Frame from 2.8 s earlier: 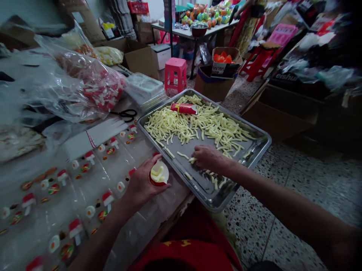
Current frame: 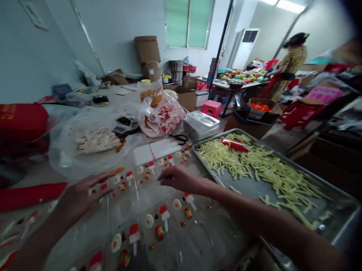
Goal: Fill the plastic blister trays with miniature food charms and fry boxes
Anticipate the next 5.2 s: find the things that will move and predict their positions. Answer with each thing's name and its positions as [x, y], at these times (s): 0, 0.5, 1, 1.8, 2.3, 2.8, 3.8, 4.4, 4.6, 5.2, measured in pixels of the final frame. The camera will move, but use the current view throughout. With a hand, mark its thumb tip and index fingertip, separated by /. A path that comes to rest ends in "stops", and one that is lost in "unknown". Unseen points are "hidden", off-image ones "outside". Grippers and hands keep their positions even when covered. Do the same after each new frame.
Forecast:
red miniature fry box: hidden hidden hidden hidden [283, 156] [292, 164] [229, 183] [247, 196] [252, 198] [279, 168]
stack of red fry boxes: [235, 145] [235, 145] [244, 145] [260, 152] [243, 147] stops
left hand: [128, 180]/[126, 170] [186, 137]/[183, 134] [246, 153]/[247, 139] [258, 162]/[262, 148] [271, 163]/[278, 150] [283, 175]/[300, 149] [236, 192]/[229, 162] [253, 206]/[249, 174] [255, 209]/[253, 177] [279, 181]/[280, 164]
right hand: [162, 184]/[160, 184] [284, 187]/[277, 186] [249, 143]/[251, 149] [269, 155]/[267, 159] [293, 162]/[290, 165] [298, 171]/[295, 173] [304, 211]/[303, 210] [280, 206]/[281, 209] [279, 197]/[277, 194] [285, 173]/[280, 169]

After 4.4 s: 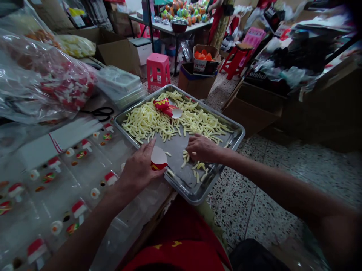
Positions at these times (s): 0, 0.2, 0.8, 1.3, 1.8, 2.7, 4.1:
red miniature fry box: [158, 159] [165, 159] [186, 121] [162, 134] [184, 150] [133, 127] [140, 154]
left hand: [165, 166]/[158, 137] [168, 167]/[164, 138] [188, 133]/[186, 117] [171, 144]/[160, 121] [184, 159]/[183, 136] [145, 136]/[132, 110] [149, 161]/[142, 134]
right hand: [192, 153]/[192, 156] [189, 147]/[189, 145] [187, 125]/[183, 123] [203, 148]/[204, 142] [197, 147]/[196, 145] [170, 133]/[167, 130] [166, 147]/[164, 144]

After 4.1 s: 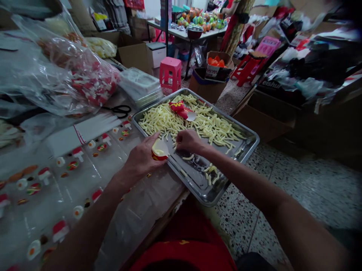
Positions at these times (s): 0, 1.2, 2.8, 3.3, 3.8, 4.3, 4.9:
red miniature fry box: [160, 151] [176, 157] outside outside hidden hidden hidden
left hand: [166, 159]/[162, 132] [176, 163]/[175, 139] outside unknown
right hand: [180, 147]/[179, 144] [181, 154]/[179, 154] unknown

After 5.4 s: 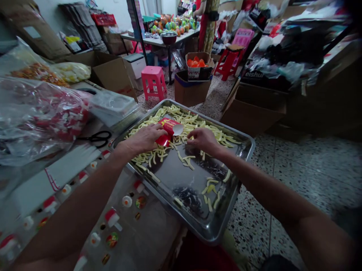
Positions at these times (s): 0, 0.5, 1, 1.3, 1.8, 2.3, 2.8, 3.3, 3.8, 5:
red miniature fry box: [163, 139] [164, 179] [170, 174] [167, 171] [177, 177] [177, 168] [180, 169] [191, 177] [186, 182] [143, 189]
left hand: [162, 142]/[169, 137] [168, 169]/[172, 172] [174, 181]/[164, 161] [171, 176]/[164, 156] [176, 186]/[173, 167] [180, 178]/[179, 157] [186, 177]/[179, 152] [192, 186]/[189, 163] [188, 191]/[191, 169] [154, 195]/[142, 169]
right hand: [189, 141]/[188, 139] [195, 165]/[192, 166] [197, 169]/[193, 170] [196, 161]/[196, 161] [189, 168]/[187, 166] [181, 173]/[176, 170] [215, 158]/[214, 157] [209, 168]/[208, 168] [192, 185]/[188, 186] [179, 148]/[178, 144]

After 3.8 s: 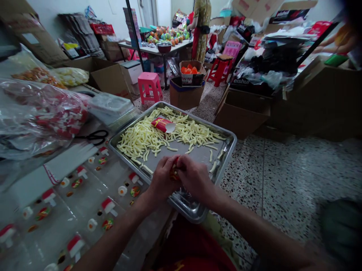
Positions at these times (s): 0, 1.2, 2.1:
red miniature fry box: [175, 170] [127, 177] [153, 163]
left hand: [177, 178]/[179, 158] [147, 182]/[137, 159] [162, 167]/[153, 149]
right hand: [179, 171]/[175, 171] [170, 143]/[169, 140] [158, 156]/[160, 156]

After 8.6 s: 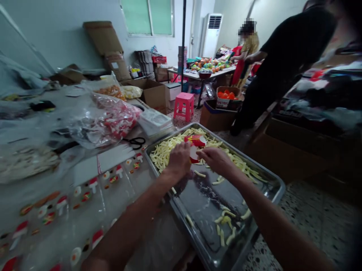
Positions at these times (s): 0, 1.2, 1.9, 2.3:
red miniature fry box: [195, 154] [159, 172] [153, 178] [152, 181]
left hand: [190, 158]/[189, 144] [171, 183]/[156, 161] [165, 187]/[154, 165] [160, 190]/[151, 167]
right hand: [197, 153]/[201, 160] [206, 169]/[202, 162] [190, 176]/[189, 177] [200, 184]/[187, 174]

